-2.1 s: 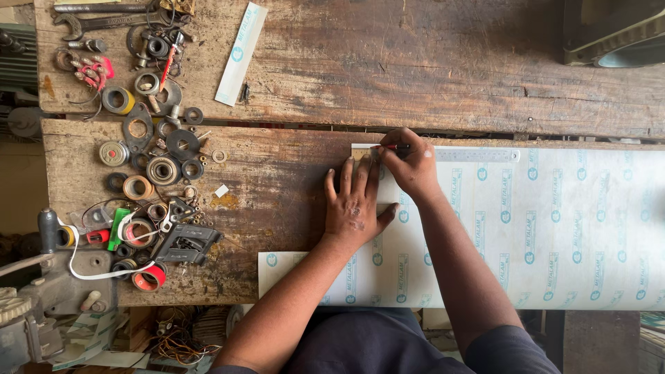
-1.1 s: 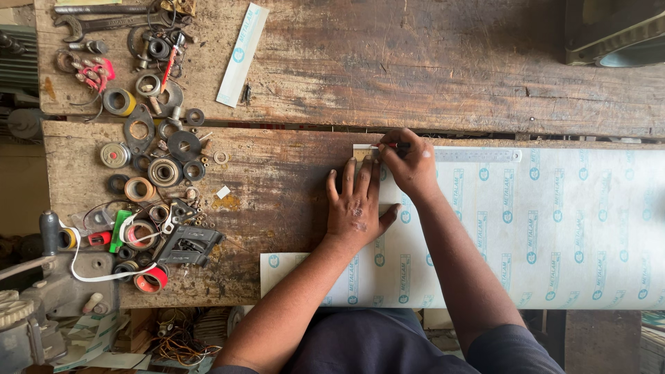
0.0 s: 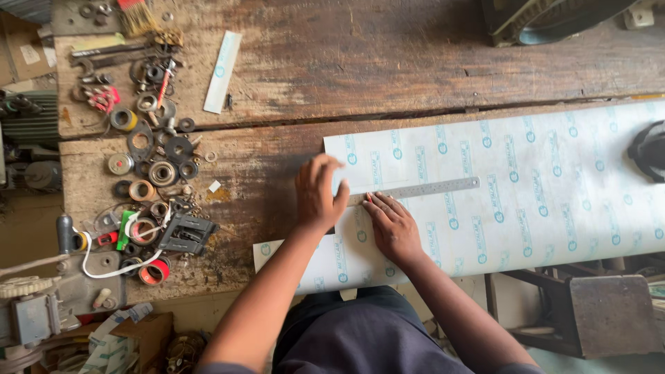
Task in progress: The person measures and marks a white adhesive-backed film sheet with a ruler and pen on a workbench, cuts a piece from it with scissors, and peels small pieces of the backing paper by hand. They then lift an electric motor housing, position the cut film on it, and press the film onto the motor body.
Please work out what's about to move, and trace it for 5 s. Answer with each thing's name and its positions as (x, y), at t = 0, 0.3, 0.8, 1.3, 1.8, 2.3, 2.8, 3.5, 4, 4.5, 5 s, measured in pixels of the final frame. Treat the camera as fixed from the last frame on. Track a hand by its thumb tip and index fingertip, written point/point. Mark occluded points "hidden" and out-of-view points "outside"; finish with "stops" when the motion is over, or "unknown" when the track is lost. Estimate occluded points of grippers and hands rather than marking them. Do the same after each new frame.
steel ruler: (408, 191) (406, 190) (405, 188) (405, 187) (406, 188) (406, 188) (406, 187) (409, 187) (408, 187) (408, 185) (355, 213)
red pen: (369, 197) (368, 195) (370, 195) (371, 195) (371, 197) (371, 197) (371, 196) (368, 189) (366, 187) (391, 176) (375, 199)
left hand: (345, 182)/(340, 166) (358, 250)/(345, 212) (358, 241)/(340, 203) (359, 239)/(340, 204) (358, 239)/(341, 205) (357, 239)/(340, 205) (359, 241)/(346, 205) (361, 239)/(345, 205) (361, 239)/(347, 204) (358, 237)/(344, 202) (357, 179)/(339, 142)
right hand: (374, 214)/(367, 201) (375, 216)/(367, 199) (376, 217)/(368, 200) (376, 217)/(368, 201) (376, 218)/(368, 202) (376, 218)/(369, 202) (378, 217)/(372, 200) (358, 191)/(360, 187) (358, 189)/(359, 186) (388, 188)/(384, 183) (372, 216)/(368, 204)

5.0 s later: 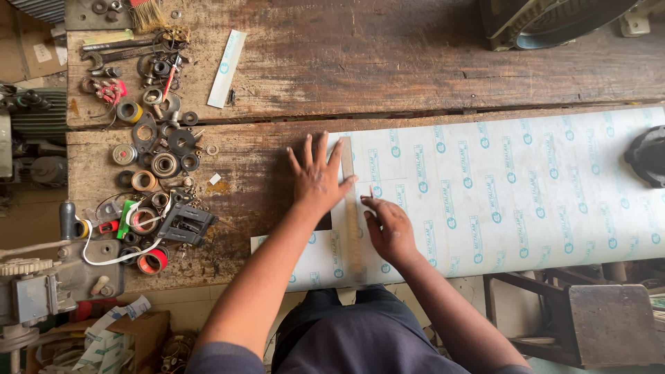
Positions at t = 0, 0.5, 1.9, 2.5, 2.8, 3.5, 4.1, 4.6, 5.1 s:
steel ruler: (352, 211) (337, 200) (337, 195) (337, 195) (337, 195) (315, 182) (268, 153) (252, 177) (252, 177)
red pen: (372, 196) (393, 160) (349, 135) (351, 153) (354, 179) (426, 212) (373, 231) (355, 240) (233, 184)
left hand: (356, 178)/(339, 141) (337, 199)/(332, 152) (342, 203)/(335, 152) (340, 203)/(335, 153) (340, 203)/(336, 151) (330, 171)/(323, 140) (263, 183)/(260, 169) (295, 258)/(285, 244) (267, 290)/(259, 279)
right hand: (369, 214)/(365, 202) (386, 162)/(381, 155) (347, 142)/(346, 135) (350, 158)/(350, 154) (356, 185)/(353, 183) (427, 213)/(427, 201) (373, 241)/(364, 221) (345, 241)/(341, 234) (252, 177)/(248, 165)

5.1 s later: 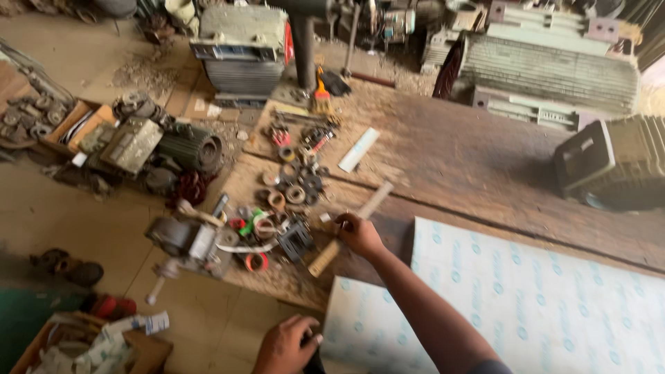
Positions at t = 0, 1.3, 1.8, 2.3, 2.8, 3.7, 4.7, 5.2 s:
large black-handled scissors: hidden outside outside outside (470, 331) (393, 313) (401, 266) (400, 267)
white film sheet with blue logos: (530, 312) (530, 312) (530, 312) (530, 312) (530, 312) (530, 312) (526, 342) (536, 354)
right hand: (340, 232)/(339, 221) outside outside outside (476, 361)/(459, 362) (387, 330)/(363, 332) (377, 260)/(363, 255) (378, 264)/(364, 259)

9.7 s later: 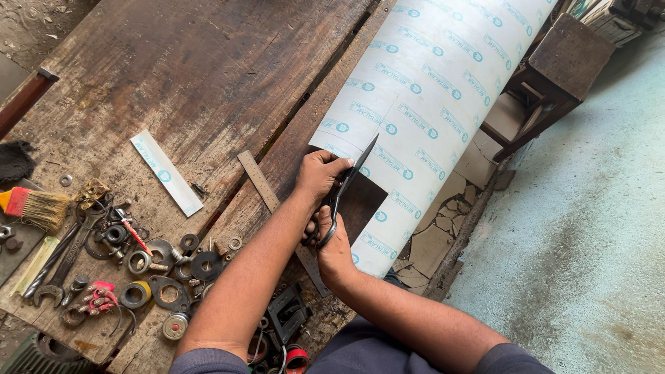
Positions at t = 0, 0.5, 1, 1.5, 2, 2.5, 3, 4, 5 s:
large black-handled scissors: (346, 182) (346, 182) (344, 182) (344, 182) (344, 182) (344, 182) (344, 181) (345, 183) (382, 180)
white film sheet with blue logos: (435, 83) (435, 83) (434, 85) (434, 83) (434, 84) (434, 84) (433, 85) (435, 86) (438, 57)
left hand: (350, 161)/(346, 167) (351, 161)/(346, 167) (349, 162)/(344, 167) (349, 162)/(344, 168) (349, 162)/(344, 168) (349, 161)/(343, 168) (350, 161)/(343, 168) (349, 161)/(344, 167) (328, 160)/(325, 163)
right hand: (329, 207)/(313, 219) (329, 207)/(313, 219) (324, 207)/(309, 220) (322, 209)/(311, 222) (321, 209)/(312, 222) (320, 209)/(314, 223) (318, 210)/(313, 223) (320, 210)/(315, 221) (414, 186)/(411, 207)

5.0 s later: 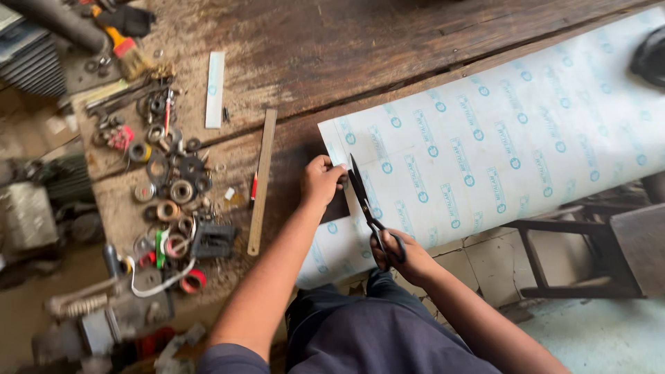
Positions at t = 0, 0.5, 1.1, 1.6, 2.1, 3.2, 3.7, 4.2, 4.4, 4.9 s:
left hand: (344, 166)/(341, 166) (338, 165)/(329, 156) (343, 166)/(330, 154) (343, 167)/(329, 153) (343, 168)/(331, 154) stops
right hand: (385, 231)/(374, 248) (375, 237)/(370, 247) (382, 238)/(378, 249) (379, 242)/(380, 252) (380, 237)/(384, 244) (377, 235)/(386, 247) (376, 237)/(388, 248) (376, 228)/(384, 243) (375, 227)/(383, 241) (378, 221)/(381, 237)

